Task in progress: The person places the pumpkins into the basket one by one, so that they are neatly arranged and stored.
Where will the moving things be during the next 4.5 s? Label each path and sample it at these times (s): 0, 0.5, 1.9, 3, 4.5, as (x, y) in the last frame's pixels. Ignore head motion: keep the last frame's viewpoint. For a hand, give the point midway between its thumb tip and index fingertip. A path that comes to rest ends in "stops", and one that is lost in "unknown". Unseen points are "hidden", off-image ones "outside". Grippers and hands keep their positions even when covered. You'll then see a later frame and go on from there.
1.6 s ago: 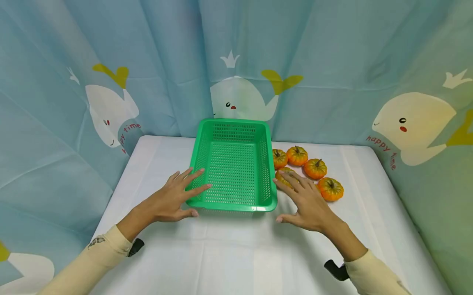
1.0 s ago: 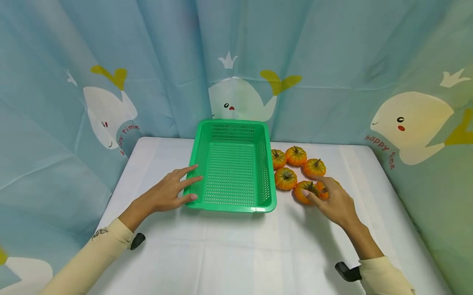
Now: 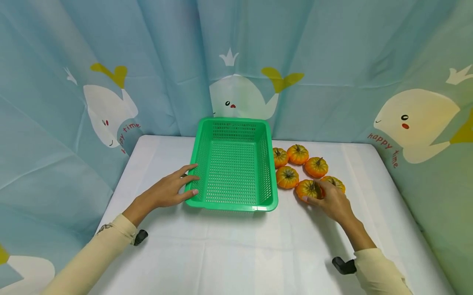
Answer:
small orange pumpkin: (307, 191) (306, 192) (303, 170) (272, 155) (239, 140)
right hand: (319, 189) (318, 192) (313, 170) (280, 155) (248, 139)

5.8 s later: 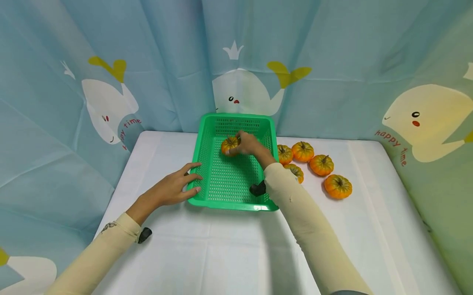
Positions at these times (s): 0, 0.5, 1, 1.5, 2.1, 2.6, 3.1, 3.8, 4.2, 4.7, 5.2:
small orange pumpkin: (231, 146) (228, 146) (226, 144) (222, 143) stops
right hand: (241, 144) (238, 144) (239, 143) (239, 145) (238, 143) (240, 135) (256, 135) (306, 156) (331, 166) (347, 177) (346, 184)

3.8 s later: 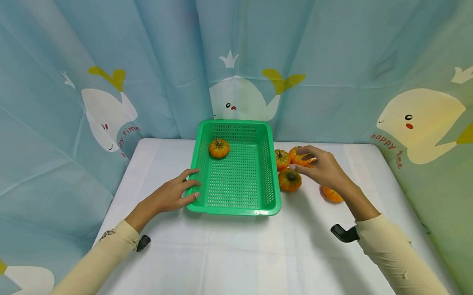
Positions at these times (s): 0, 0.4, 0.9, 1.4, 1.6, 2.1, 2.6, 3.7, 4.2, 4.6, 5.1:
small orange pumpkin: (332, 193) (332, 193) (332, 193) (334, 190) (335, 190) (334, 189) (334, 187) (301, 169) (287, 165) (276, 161) (262, 154)
right hand: (302, 160) (328, 170) (344, 180) (344, 187) (344, 187) (343, 187) (343, 187) (310, 169) (295, 164) (283, 160) (271, 153)

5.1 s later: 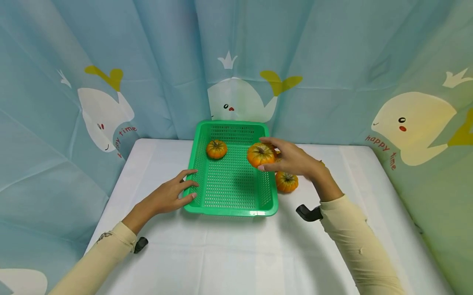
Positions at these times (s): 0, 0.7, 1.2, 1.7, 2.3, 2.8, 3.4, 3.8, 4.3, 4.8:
small orange pumpkin: (261, 155) (245, 150) (236, 148) (228, 149) (224, 150) (221, 154) (219, 158) (217, 160) (216, 163) (216, 166)
right hand: (268, 154) (251, 150) (242, 148) (236, 148) (232, 150) (230, 154) (229, 155) (227, 158) (227, 160) (228, 164)

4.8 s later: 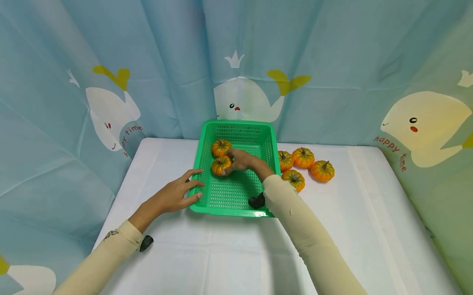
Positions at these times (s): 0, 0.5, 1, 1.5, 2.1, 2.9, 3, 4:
right hand: (233, 164) (235, 166) (235, 167) (237, 168) (236, 168) (237, 167) (237, 166) (264, 146)

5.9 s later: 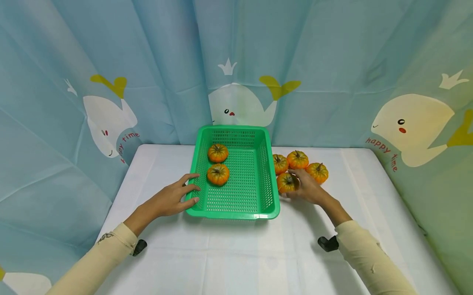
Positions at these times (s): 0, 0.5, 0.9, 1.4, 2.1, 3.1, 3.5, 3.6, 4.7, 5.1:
small orange pumpkin: (287, 184) (287, 183) (287, 183) (289, 176) (295, 165) (284, 155) (279, 155) (277, 155) (262, 151) (257, 151)
right hand: (295, 181) (296, 182) (295, 181) (298, 175) (303, 164) (292, 154) (286, 153) (284, 154) (269, 149) (263, 149)

